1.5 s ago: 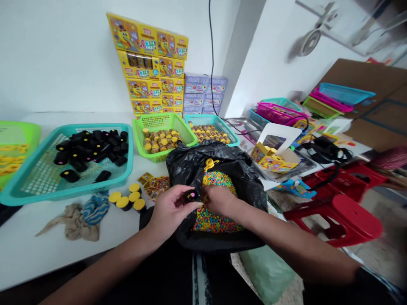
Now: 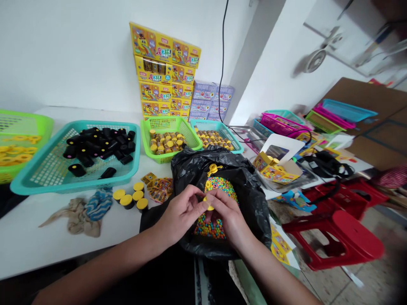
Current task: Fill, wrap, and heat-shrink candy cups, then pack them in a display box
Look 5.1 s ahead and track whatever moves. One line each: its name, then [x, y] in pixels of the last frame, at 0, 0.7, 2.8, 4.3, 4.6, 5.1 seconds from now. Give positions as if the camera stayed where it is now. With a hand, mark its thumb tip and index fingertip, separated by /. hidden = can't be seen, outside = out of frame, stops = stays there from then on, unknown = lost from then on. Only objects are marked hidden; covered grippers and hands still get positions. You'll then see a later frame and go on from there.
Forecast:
black candy cup: [206, 205] [197, 203] [129, 212] stops
yellow cup lid: [209, 203] [201, 196] [129, 208] stops
black candy cup: hidden hidden hidden [209, 210] [208, 217] [201, 205]
left hand: [209, 202]/[206, 200] [198, 191]/[196, 203] [85, 162]/[78, 165] [214, 220]/[216, 202] [196, 209]/[205, 202] [208, 211]/[207, 202]
right hand: [207, 195]/[205, 201] [219, 196]/[203, 197] [173, 213]/[175, 218] [214, 207]/[212, 203] [210, 220]/[208, 214] [207, 190]/[208, 192]

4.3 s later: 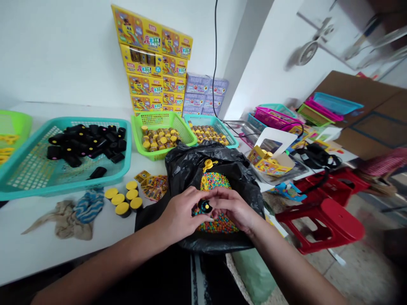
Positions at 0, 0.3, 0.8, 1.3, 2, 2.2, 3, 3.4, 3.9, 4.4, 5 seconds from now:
black candy cup: [205, 206] [205, 213] [197, 202] [198, 210] [198, 198] [199, 200] [203, 202] [207, 209] [194, 207] [181, 219] [95, 219]
yellow cup lid: hidden hidden hidden hidden [207, 195] [204, 198] [205, 197] [208, 204] [198, 199] [186, 206] [101, 215]
left hand: [211, 216]/[212, 198] [192, 206]/[201, 198] [204, 207]/[203, 198] [212, 215]/[202, 211] [211, 206]/[201, 198] [213, 208]/[203, 201] [208, 193]/[206, 201] [208, 196]/[206, 205] [198, 191]/[196, 202] [183, 203]/[186, 211] [114, 215]/[101, 218]
right hand: [210, 203]/[208, 199] [207, 215]/[205, 210] [203, 186]/[204, 188] [206, 186]/[205, 180] [208, 192]/[209, 194] [202, 195]/[208, 196] [207, 190]/[206, 197] [209, 192]/[208, 198] [200, 205]/[199, 198] [187, 212]/[184, 207] [172, 215]/[170, 217]

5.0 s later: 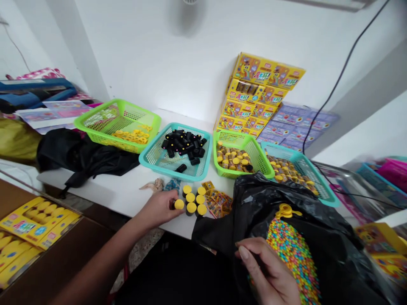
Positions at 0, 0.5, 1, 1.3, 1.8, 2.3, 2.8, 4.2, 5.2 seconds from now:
black candy cup: [176, 206] [187, 204] stops
black candy cup: [181, 169] [184, 168] [198, 165] [247, 240] [275, 269] [272, 255] [261, 251] [264, 255] [281, 270]
yellow cup lid: hidden hidden hidden hidden hidden hidden [280, 209] [271, 259] [288, 268]
left hand: [186, 210]/[178, 206] [186, 166]/[182, 166] [202, 172]/[203, 164] [254, 248]/[264, 238] [262, 255]/[263, 250] [283, 281]/[292, 261] [277, 266]/[284, 261] [289, 289]/[283, 264] [306, 263]/[289, 263]

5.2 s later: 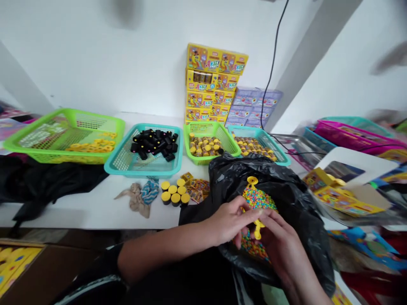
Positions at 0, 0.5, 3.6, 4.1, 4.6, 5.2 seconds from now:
black candy cup: [254, 225] [257, 225] [167, 206] stops
yellow cup lid: [258, 222] [262, 222] [166, 203] stops
black candy cup: hidden hidden hidden [220, 189] [262, 217] [252, 221]
left hand: [262, 210]/[255, 216] [264, 211]/[252, 220] [155, 154]/[152, 151] [219, 197]/[210, 187] [235, 213]/[236, 205] [247, 226]/[252, 213]

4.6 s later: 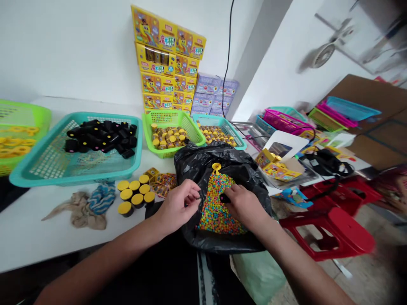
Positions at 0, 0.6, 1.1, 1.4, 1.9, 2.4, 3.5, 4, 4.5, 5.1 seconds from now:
black candy cup: [225, 198] [216, 204] [214, 198] [221, 192] [208, 200] [202, 197] [207, 202] [205, 203] [214, 202] [212, 203]
yellow cup lid: hidden hidden hidden hidden [217, 167] [218, 170] [216, 199] stops
left hand: [200, 201]/[200, 193] [211, 211]/[215, 197] [217, 210]/[212, 191] [214, 204]/[213, 196] [212, 208]/[211, 194] [210, 203]/[204, 196] [216, 210]/[211, 202] [215, 210]/[208, 204] [214, 198]/[210, 196] [213, 191]/[210, 201]
right hand: [227, 201]/[224, 198] [216, 213]/[212, 204] [219, 206]/[218, 199] [217, 200]/[221, 195] [218, 178]/[215, 172] [219, 170]/[220, 174] [219, 190]/[220, 200] [213, 196]/[220, 200] [219, 191]/[216, 195] [219, 192]/[215, 195]

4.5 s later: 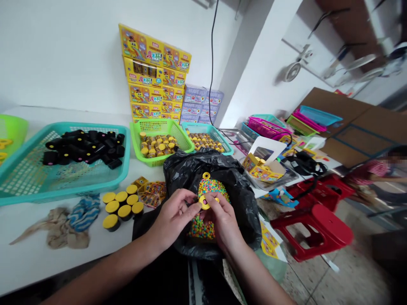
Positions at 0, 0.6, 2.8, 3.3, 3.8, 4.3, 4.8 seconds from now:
black candy cup: [202, 207] [200, 208] [114, 231] stops
yellow cup lid: [204, 202] [202, 204] [113, 228] stops
black candy cup: hidden hidden hidden hidden [120, 160] [214, 210] [214, 218]
left hand: [202, 203]/[199, 201] [200, 196]/[199, 206] [106, 223]/[85, 222] [68, 158]/[64, 157] [121, 159]/[119, 154] [215, 204]/[211, 202] [211, 216]/[209, 208]

